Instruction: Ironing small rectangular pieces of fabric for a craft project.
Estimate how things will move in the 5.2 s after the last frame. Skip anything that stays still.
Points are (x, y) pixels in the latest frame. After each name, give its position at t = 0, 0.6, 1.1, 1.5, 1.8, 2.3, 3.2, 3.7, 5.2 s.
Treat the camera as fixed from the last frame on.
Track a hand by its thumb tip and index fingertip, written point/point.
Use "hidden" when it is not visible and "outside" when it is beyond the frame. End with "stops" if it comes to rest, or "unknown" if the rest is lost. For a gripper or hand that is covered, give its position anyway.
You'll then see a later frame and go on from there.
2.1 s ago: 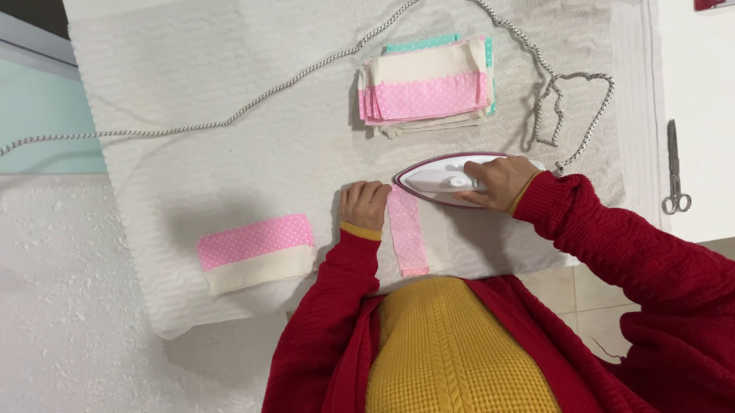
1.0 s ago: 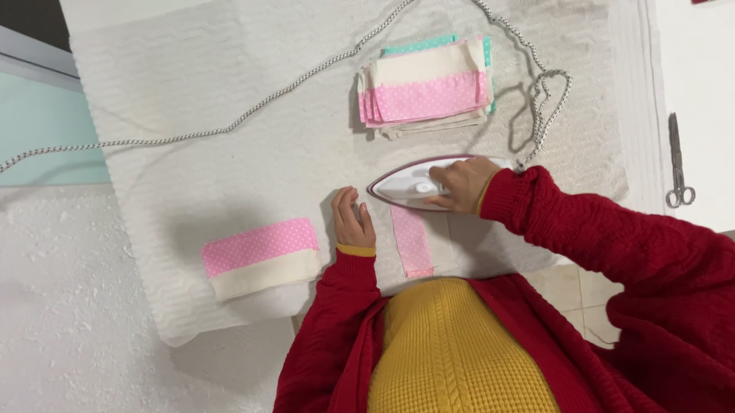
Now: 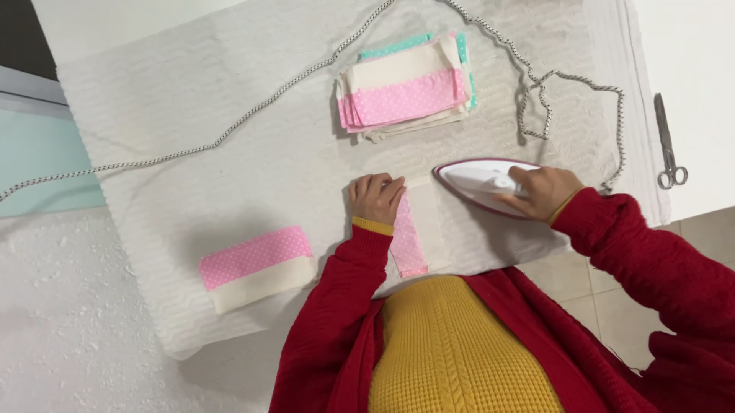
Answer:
white and purple iron: (505, 187) (527, 181) stops
metal scissors: (667, 147) (667, 147) (667, 147) (667, 147) (667, 147) (667, 147) (667, 147) (667, 147) (710, 188)
pink and cream fabric piece: (417, 226) (416, 197) (396, 82) stops
pink and cream fabric piece: (257, 268) (257, 268) (257, 268) (257, 268) (243, 265) (240, 267) (409, 217) stops
left hand: (403, 189)/(400, 181) (414, 178)/(407, 170) (337, 102)/(319, 92) (308, 247)/(301, 245) (302, 251)/(287, 251) (288, 266)/(282, 263) (383, 178)/(380, 167) (402, 235)/(398, 235) (365, 218)/(362, 212)
right hand: (497, 198)/(514, 181) (430, 221)/(436, 164) (440, 70)/(445, 20) (439, 173)/(438, 156) (421, 199)/(419, 186) (386, 236)/(377, 210) (440, 224)/(443, 212) (431, 244)/(423, 233) (686, 199)/(676, 195)

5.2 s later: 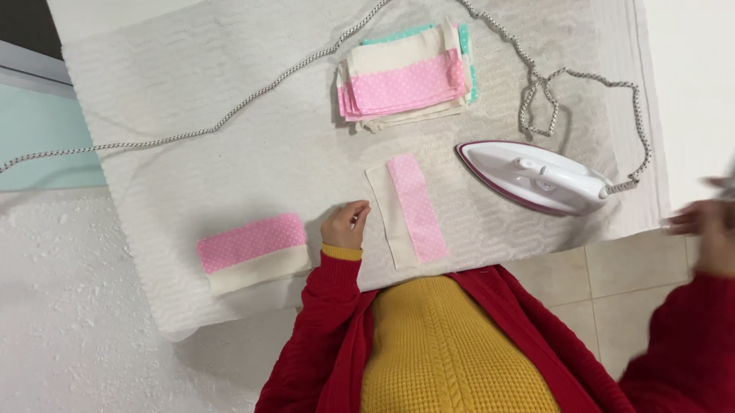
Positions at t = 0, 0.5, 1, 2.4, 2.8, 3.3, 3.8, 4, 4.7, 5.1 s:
metal scissors: (724, 189) (439, 236) (445, 226) (684, 160) (674, 162) stops
left hand: (367, 207)/(364, 201) (378, 201)/(376, 197) (396, 192)/(392, 178) (362, 175)/(352, 158) (377, 176)/(373, 172) (381, 173)/(376, 168) (375, 181)/(377, 173) (375, 184)/(377, 174) (401, 200)/(392, 171) (406, 200)/(397, 168)
right hand: (697, 199)/(687, 195) (444, 260)/(433, 248) (447, 247)/(439, 241) (682, 191)/(696, 175) (547, 163)/(535, 154) (393, 171)/(394, 161) (397, 174)/(395, 166) (402, 174)/(395, 166) (414, 173)/(408, 163) (427, 172)/(419, 164)

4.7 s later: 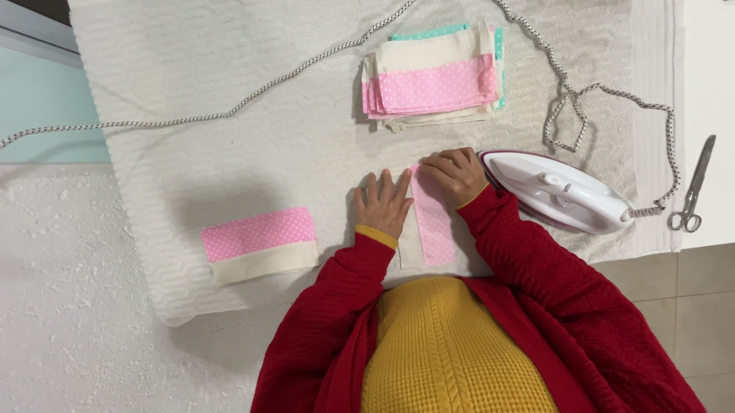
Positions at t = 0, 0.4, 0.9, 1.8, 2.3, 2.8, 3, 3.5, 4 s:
white and purple iron: (555, 189) (555, 189) (540, 190) (470, 173) (447, 170) (441, 170) (442, 171) (437, 165) (494, 172)
left hand: (411, 200)/(405, 171) (416, 201)/(411, 168) (417, 199)/(410, 168) (413, 203)/(397, 174) (385, 207)/(373, 185) (372, 204)/(364, 191) (374, 205)/(366, 190) (378, 204)/(368, 190) (399, 205)/(393, 187)
right hand: (429, 175)/(424, 164) (442, 176)/(436, 166) (528, 191)/(549, 172) (455, 187)/(474, 162) (429, 183)/(445, 158) (421, 181)/(440, 158) (423, 183)/(438, 160) (420, 179)/(438, 158) (478, 186)/(500, 165)

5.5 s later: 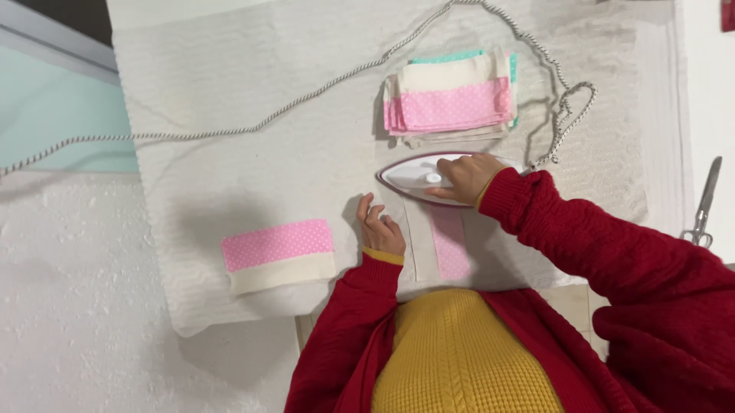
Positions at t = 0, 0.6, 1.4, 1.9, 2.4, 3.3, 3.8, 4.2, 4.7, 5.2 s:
white and purple iron: (448, 179) (464, 184) (544, 198) (550, 203) stops
pink and cream fabric piece: (436, 232) (436, 232) (431, 237) (405, 217) (431, 238) (431, 240) stops
left hand: (384, 217)/(380, 206) (396, 214)/(395, 197) (424, 191)/(419, 187) (361, 219)/(347, 206) (430, 290)/(423, 263) (409, 198)/(409, 195) (405, 207)/(409, 199) (400, 213)/(405, 202) (416, 219)/(419, 196) (419, 219)/(423, 196)
right hand: (428, 194)/(449, 175) (445, 196)/(466, 177) (508, 209)/(531, 179) (449, 235)/(444, 212) (437, 200)/(432, 187) (430, 197)/(429, 189) (435, 203)/(434, 196) (440, 204)/(432, 196) (446, 209)/(434, 199) (453, 203)/(445, 195)

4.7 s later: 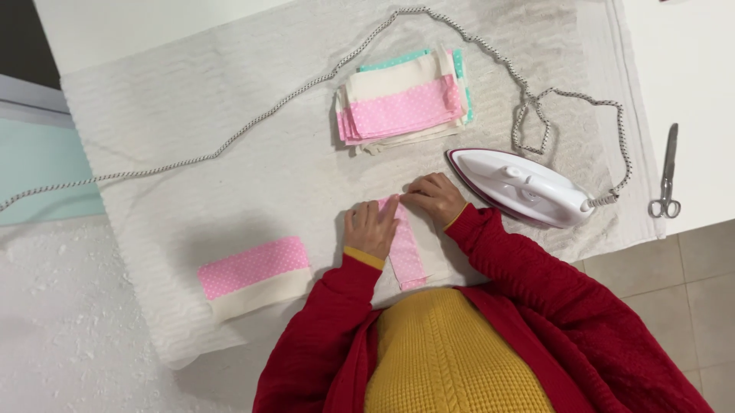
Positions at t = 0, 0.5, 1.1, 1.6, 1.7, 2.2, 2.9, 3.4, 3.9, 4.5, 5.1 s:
white and purple iron: (519, 187) (519, 187) (519, 187) (519, 187) (515, 181) (484, 189) (454, 183) (443, 180) (428, 179) (458, 186) (448, 176)
left hand: (390, 219)/(389, 195) (394, 218)/(394, 195) (398, 219)/(402, 193) (400, 219)/(405, 191) (399, 217)/(404, 190) (401, 217)/(405, 190) (378, 212)/(370, 198) (368, 210)/(371, 203) (348, 223)/(357, 216) (370, 206)/(370, 194) (369, 208)/(371, 200)
right hand: (418, 205)/(404, 197) (424, 198)/(415, 191) (426, 196)/(419, 189) (448, 191)/(438, 182) (491, 170)/(497, 150) (470, 202)/(483, 177) (438, 202)/(452, 179) (426, 201)/(446, 181) (411, 201)/(423, 178) (443, 208)/(455, 182) (433, 200)/(454, 180)

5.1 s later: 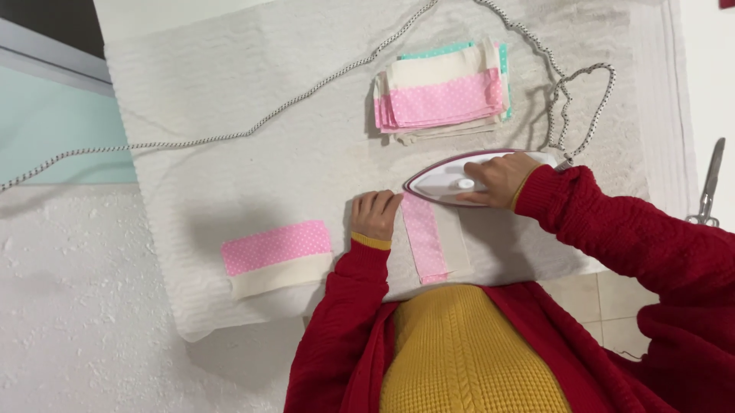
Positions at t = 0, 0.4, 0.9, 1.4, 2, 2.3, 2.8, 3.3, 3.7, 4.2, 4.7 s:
white and purple iron: (477, 179) (462, 175) (460, 174) (462, 179) (484, 185) (490, 181) (512, 191) (557, 185) stops
pink and cream fabric piece: (435, 236) (435, 236) (435, 236) (435, 236) (435, 236) (435, 236) (439, 236) (436, 232) (432, 97) (433, 77) (433, 77)
left hand: (394, 204)/(397, 196) (384, 206)/(389, 202) (368, 208)/(375, 209) (368, 207)/(377, 208) (383, 215)/(397, 195) (382, 216)/(397, 196) (420, 192)/(417, 183) (427, 194)/(423, 192) (379, 91)/(363, 75) (336, 227)/(318, 226) (320, 247)/(306, 245)
right hand: (460, 201)/(483, 183) (445, 195)/(464, 175) (442, 199)/(459, 177) (442, 204)/(461, 183) (468, 203)/(484, 182) (472, 204)/(490, 187) (496, 204)/(511, 184) (477, 210)/(496, 154) (469, 120)/(481, 64) (445, 172)/(454, 131) (402, 233)/(401, 208)

